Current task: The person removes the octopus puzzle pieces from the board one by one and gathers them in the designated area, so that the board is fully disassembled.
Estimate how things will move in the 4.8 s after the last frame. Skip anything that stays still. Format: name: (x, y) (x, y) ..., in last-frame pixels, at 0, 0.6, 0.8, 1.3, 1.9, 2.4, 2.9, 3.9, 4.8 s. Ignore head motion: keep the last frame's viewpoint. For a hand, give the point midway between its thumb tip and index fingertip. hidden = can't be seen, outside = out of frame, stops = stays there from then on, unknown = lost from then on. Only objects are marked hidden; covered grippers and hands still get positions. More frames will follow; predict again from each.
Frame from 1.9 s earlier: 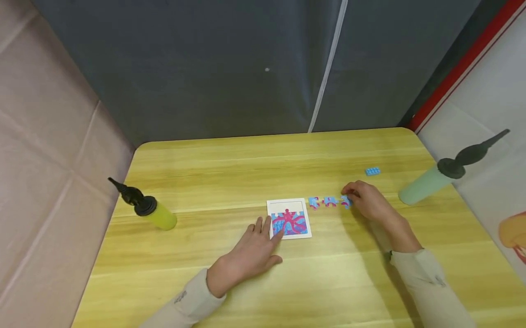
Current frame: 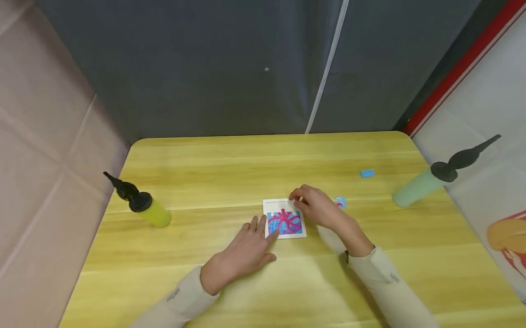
blue edge puzzle piece with pink tentacle: (273, 218) (273, 218) (273, 218) (273, 218) (273, 218) (273, 218) (275, 215) (291, 210) (296, 213)
right hand: (292, 203) (283, 207) (279, 209) (277, 215) (277, 216) (277, 217) (279, 214) (295, 208) (302, 212)

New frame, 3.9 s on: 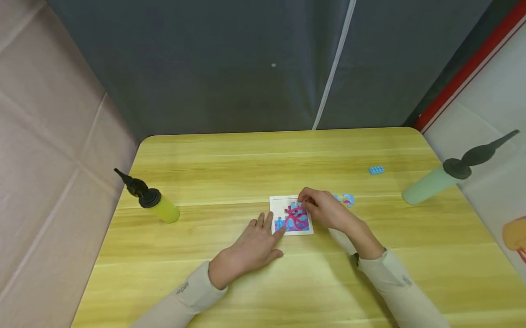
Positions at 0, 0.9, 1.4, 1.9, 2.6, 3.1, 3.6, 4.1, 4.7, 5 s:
blue edge puzzle piece with pink tentacle: (298, 208) (303, 211) (307, 211) (313, 213) (320, 214) (320, 217) (320, 217) (318, 220) (318, 220) hidden
right hand: (302, 206) (309, 209) (314, 210) (319, 210) (325, 212) (326, 215) (325, 214) (318, 215) (307, 212) (304, 212)

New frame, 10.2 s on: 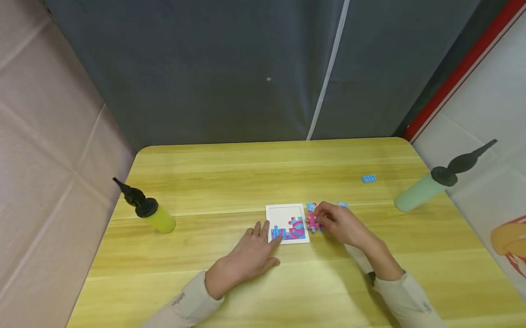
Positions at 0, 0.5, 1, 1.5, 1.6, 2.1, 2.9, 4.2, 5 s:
mostly pink puzzle piece: (312, 220) (316, 219) (323, 222) (328, 222) (330, 223) (332, 225) (332, 224) hidden hidden
right hand: (318, 220) (323, 221) (329, 220) (335, 222) (335, 222) (337, 222) (334, 221) (303, 221) (302, 220)

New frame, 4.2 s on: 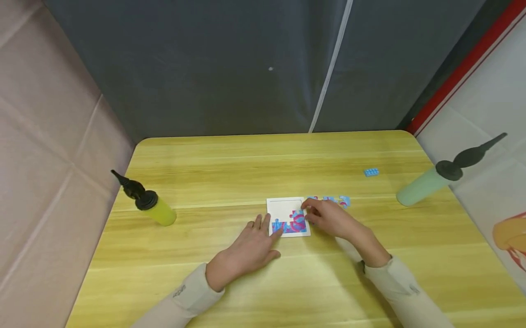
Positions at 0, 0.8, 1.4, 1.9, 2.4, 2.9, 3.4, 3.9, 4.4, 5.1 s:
blue and pink striped edge puzzle piece: (298, 216) (298, 215) (299, 214) (305, 215) (309, 215) (315, 215) (320, 213) (324, 213) (328, 214) (333, 215)
right hand: (305, 215) (303, 214) (306, 213) (310, 213) (315, 213) (321, 211) (326, 212) (331, 211) (335, 212) (342, 214)

